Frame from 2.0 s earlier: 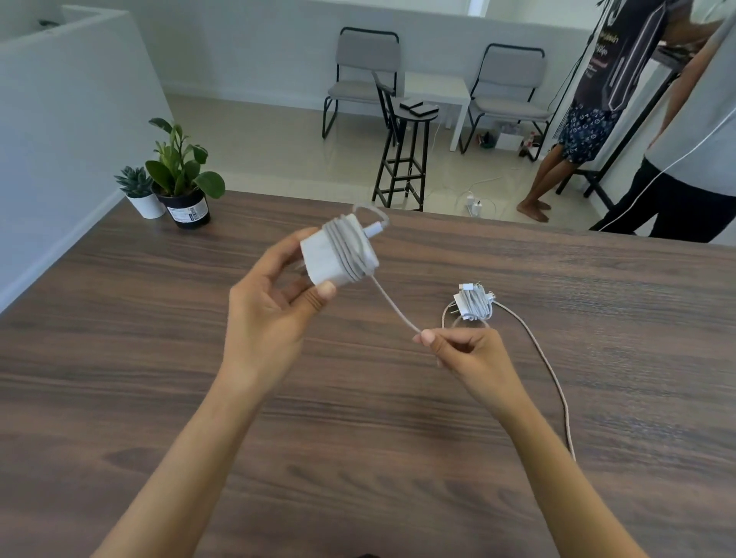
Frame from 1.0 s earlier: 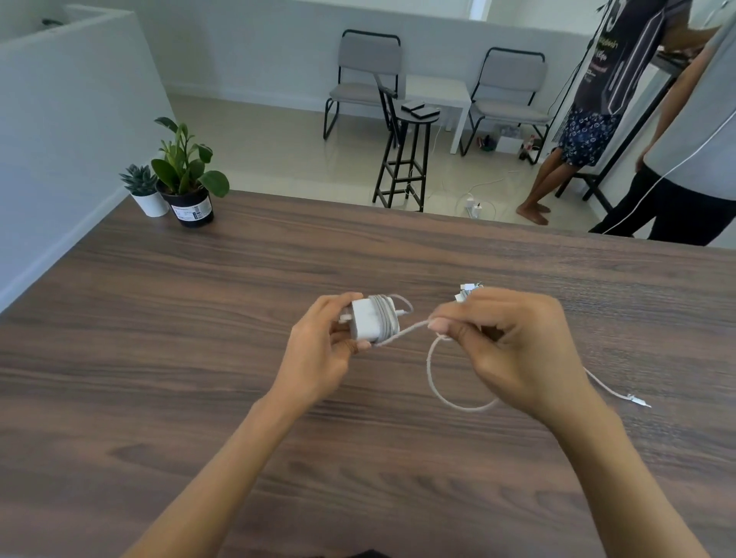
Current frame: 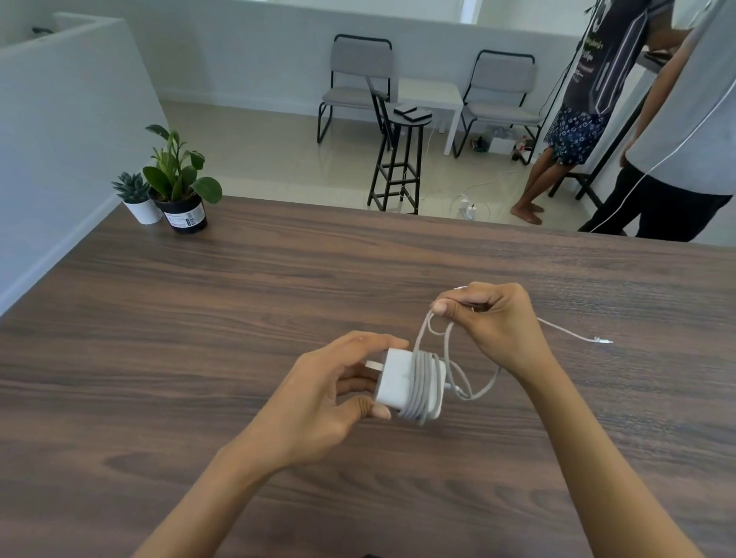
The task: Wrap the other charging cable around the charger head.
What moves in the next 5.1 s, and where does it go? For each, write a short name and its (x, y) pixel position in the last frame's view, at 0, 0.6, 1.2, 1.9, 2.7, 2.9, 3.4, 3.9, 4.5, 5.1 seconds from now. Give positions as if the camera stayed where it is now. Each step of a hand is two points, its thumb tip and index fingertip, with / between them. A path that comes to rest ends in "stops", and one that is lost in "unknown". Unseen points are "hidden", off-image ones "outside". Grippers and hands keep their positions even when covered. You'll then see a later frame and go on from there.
large white charger with grey-white cable: (411, 384) (407, 428) (399, 378) (371, 289) (408, 344) (404, 348) (405, 348) (374, 317) (334, 270) (394, 344)
left hand: (384, 410)/(407, 349) (375, 443)/(417, 387) (379, 406)/(397, 338) (363, 314)/(356, 266) (389, 369)/(396, 311) (386, 375)/(394, 315) (391, 374)/(394, 312) (367, 351)/(352, 288) (333, 298)/(315, 247) (384, 372)/(382, 312)
right hand: (433, 305)/(431, 301) (455, 351)/(457, 347) (420, 338)/(422, 331) (398, 374)/(394, 380) (411, 271)/(413, 250) (406, 278)/(406, 266) (398, 285)/(401, 278) (403, 306)/(398, 297) (361, 365)/(359, 356) (393, 278)/(391, 282)

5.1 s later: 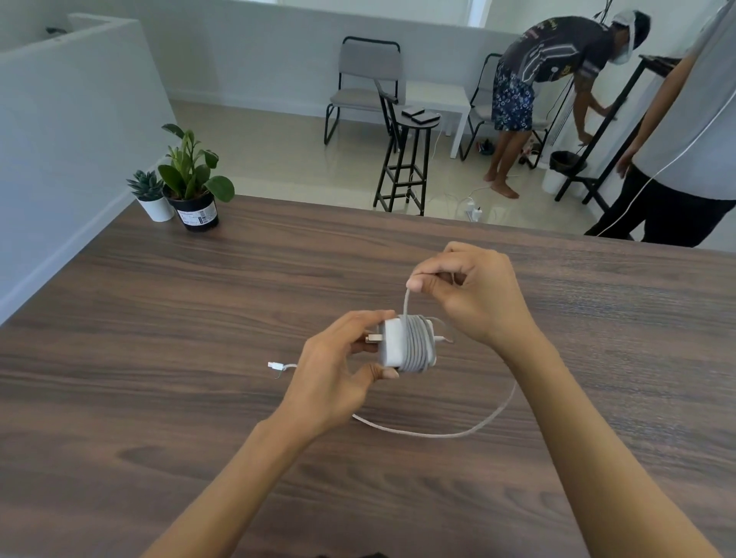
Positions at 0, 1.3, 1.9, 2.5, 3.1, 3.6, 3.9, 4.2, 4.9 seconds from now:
large white charger with grey-white cable: (407, 343) (372, 293) (369, 294) (416, 329) (432, 356) (385, 301) (350, 282) (351, 297) (387, 334)
left hand: (397, 371)/(396, 311) (366, 318)/(349, 274) (365, 321)/(349, 275) (404, 357)/(394, 300) (416, 384)/(413, 315) (389, 333)/(358, 272) (351, 308)/(323, 264) (349, 325)/(330, 279) (376, 362)/(371, 306)
right hand: (406, 278)/(405, 281) (389, 361)/(380, 363) (389, 362)/(378, 359) (411, 278)/(412, 275) (417, 262)/(423, 267) (395, 338)/(399, 338) (391, 364)/(386, 359) (413, 344)/(412, 351) (402, 301)/(409, 301)

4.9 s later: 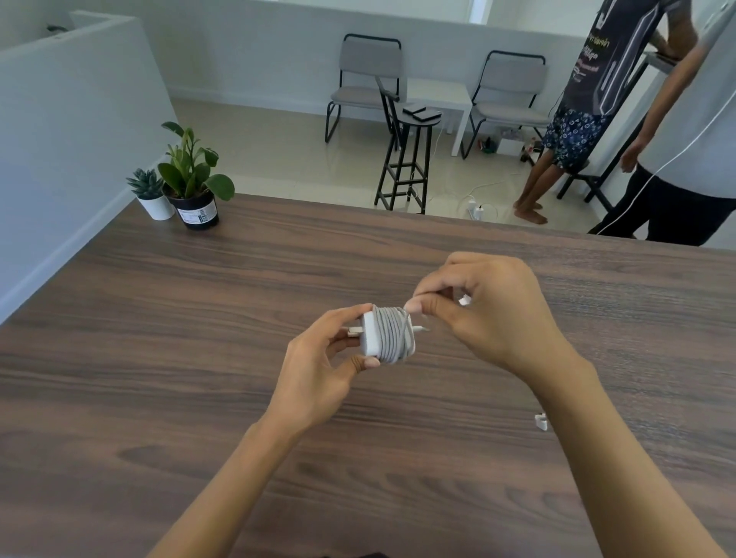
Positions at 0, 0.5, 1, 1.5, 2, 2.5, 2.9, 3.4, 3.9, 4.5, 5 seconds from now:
large white charger with grey-white cable: (388, 334) (419, 336) (356, 289) (380, 360) (399, 376) (375, 346) (362, 344) (366, 352) (369, 370) (361, 384) (362, 371)
left hand: (377, 361)/(372, 305) (403, 367)/(391, 302) (357, 315)/(332, 267) (364, 386)/(367, 334) (381, 403)/(387, 344) (366, 365)/(362, 327) (345, 358)/(362, 350) (352, 359)/(362, 330) (356, 357)/(362, 336) (372, 419)/(368, 351) (369, 406)/(369, 342)
right hand: (403, 300)/(409, 301) (412, 305)/(412, 307) (394, 348)/(391, 347) (399, 357)/(405, 363) (409, 327)/(412, 330) (401, 333)/(396, 330) (398, 357)/(383, 343) (397, 363)/(386, 348) (394, 373)/(381, 372) (382, 391)/(374, 389) (390, 374)/(397, 373)

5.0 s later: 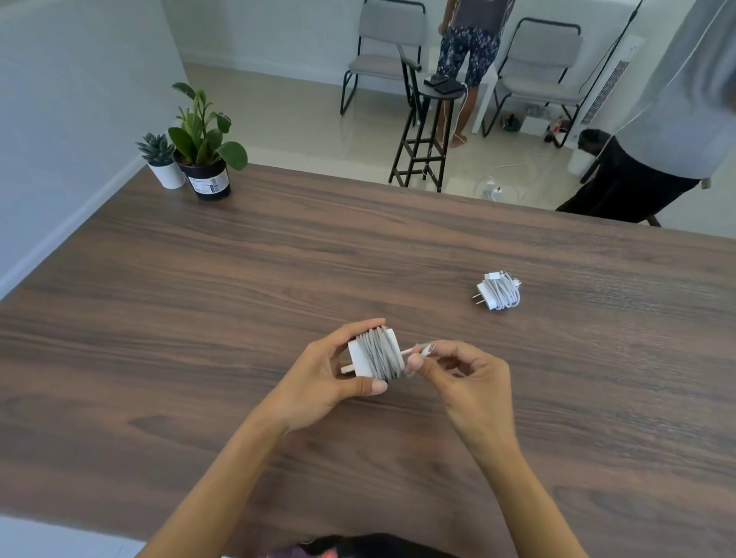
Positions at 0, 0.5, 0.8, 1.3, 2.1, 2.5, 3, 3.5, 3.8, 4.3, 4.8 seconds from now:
large white charger with grey-white cable: (376, 354) (377, 342) (375, 341) (375, 347) (381, 339) (384, 333) (391, 325) (382, 318) stops
left hand: (382, 390)/(384, 324) (384, 377)/(383, 312) (381, 378)/(382, 310) (379, 384)/(385, 314) (388, 373)/(391, 303) (392, 368)/(390, 296) (403, 361)/(396, 288) (390, 353)/(384, 286) (392, 347)/(378, 282) (400, 354)/(385, 282) (398, 353)/(386, 283)
right hand: (405, 359)/(413, 358) (419, 338)/(422, 320) (422, 338)/(424, 320) (408, 345)/(408, 336) (411, 338)/(399, 325) (413, 332)/(415, 325) (422, 335)/(416, 319) (413, 338)/(420, 322) (410, 342)/(414, 324) (411, 338)/(407, 312) (415, 337)/(416, 322)

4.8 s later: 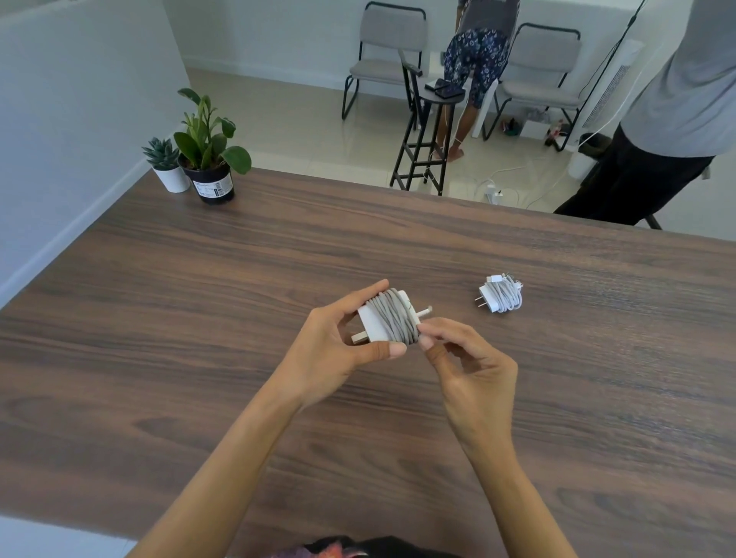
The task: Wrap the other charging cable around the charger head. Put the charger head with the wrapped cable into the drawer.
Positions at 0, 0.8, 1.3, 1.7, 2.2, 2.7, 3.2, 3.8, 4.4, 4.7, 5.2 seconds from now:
large white charger with grey-white cable: (388, 318) (386, 317) (383, 319) (407, 327) (436, 327) (445, 316) (443, 316) (446, 317) (449, 317) stops
small white charger with wrapped white cable: (501, 293) (501, 293) (501, 293) (501, 293) (501, 293) (501, 293) (499, 293) (501, 313) (499, 331) stops
left hand: (402, 355)/(389, 285) (394, 355)/(390, 284) (390, 356)/(385, 289) (416, 357)/(410, 297) (447, 345)/(431, 301) (442, 329)/(425, 290) (450, 330)/(421, 286) (456, 332)/(426, 288) (464, 335)/(425, 294) (459, 341)/(419, 304) (446, 533)/(414, 465)
right hand: (418, 339)/(419, 324) (413, 347)/(408, 315) (412, 348)/(417, 337) (437, 343)/(437, 312) (458, 350)/(457, 328) (465, 329)/(464, 299) (473, 304)/(520, 266) (488, 329)/(501, 292) (499, 358)/(510, 299) (505, 353)/(521, 312) (486, 514)/(509, 460)

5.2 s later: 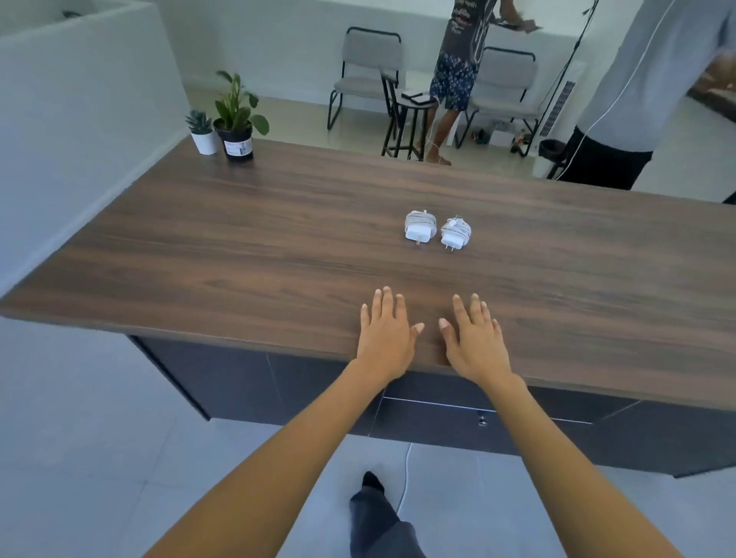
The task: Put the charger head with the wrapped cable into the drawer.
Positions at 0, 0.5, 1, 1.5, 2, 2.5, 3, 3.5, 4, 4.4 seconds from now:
dark drawer with white interior: (483, 426) (483, 426) (483, 426) (483, 426) (476, 426) (476, 430) (478, 447) (487, 492) (489, 504) (494, 505)
left hand: (418, 320)/(397, 292) (449, 448)/(432, 405) (435, 461)/(426, 428) (445, 401)/(459, 384) (438, 388)/(458, 383) (440, 390)/(459, 384) (440, 394)/(461, 387) unknown
right hand: (445, 321)/(460, 295) (479, 441)/(500, 410) (491, 459)/(505, 438) (477, 430)/(490, 420) (482, 420)/(487, 419) (482, 424)/(485, 423) (485, 449)/(488, 449) (491, 500)/(495, 495) (493, 515)/(497, 510) (498, 511)/(509, 503)

